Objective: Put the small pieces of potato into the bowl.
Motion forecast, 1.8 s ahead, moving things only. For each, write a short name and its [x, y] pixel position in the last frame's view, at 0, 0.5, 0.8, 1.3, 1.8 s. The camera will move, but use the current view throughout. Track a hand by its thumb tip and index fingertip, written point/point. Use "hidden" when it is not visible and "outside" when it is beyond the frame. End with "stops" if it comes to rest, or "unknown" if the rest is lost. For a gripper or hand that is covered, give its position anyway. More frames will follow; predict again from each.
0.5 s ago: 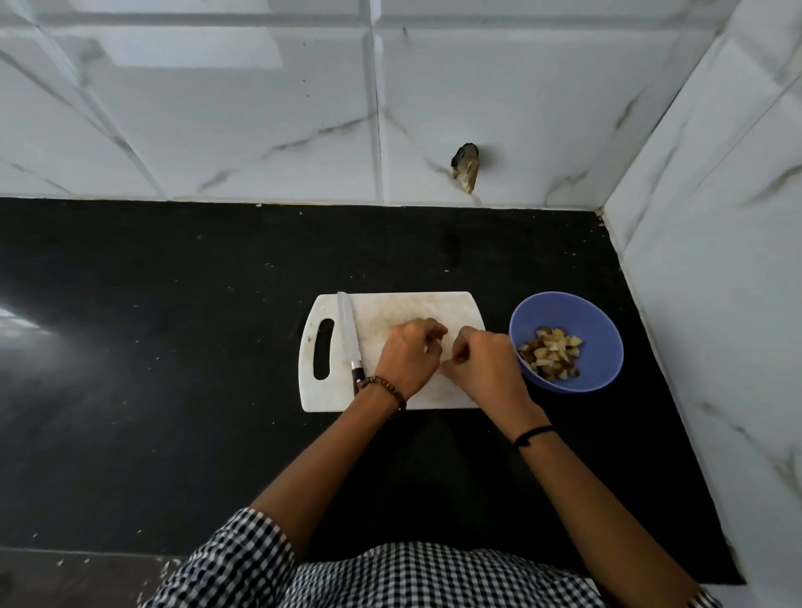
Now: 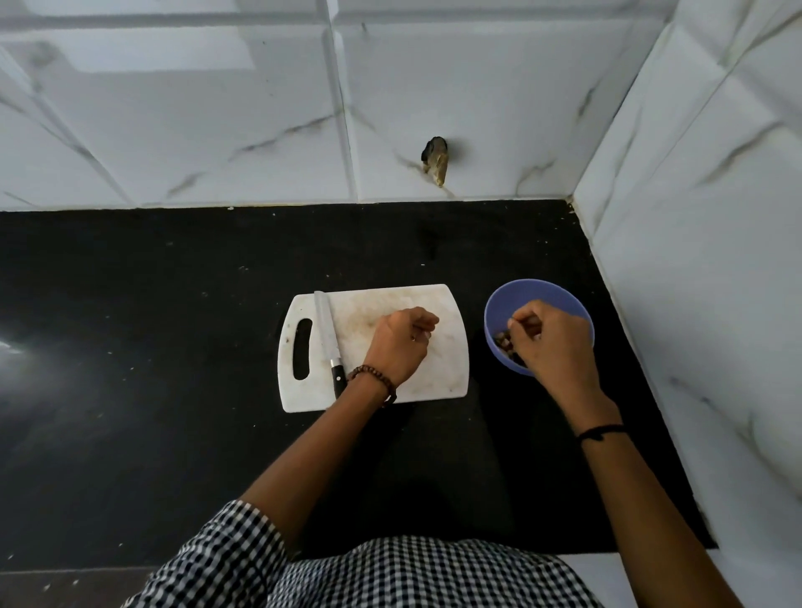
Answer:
black-handled kitchen knife: [332, 347] [332, 347] [332, 347] [332, 347] [352, 350]
left hand: [419, 332]/[432, 318] [473, 320]/[466, 310] [495, 324]/[486, 320] [387, 342]/[391, 329] [326, 360]/[328, 345]
right hand: [516, 319]/[517, 322] [522, 330]/[525, 327] [519, 335]/[525, 333] [397, 352]/[398, 346] [353, 380]/[369, 357]

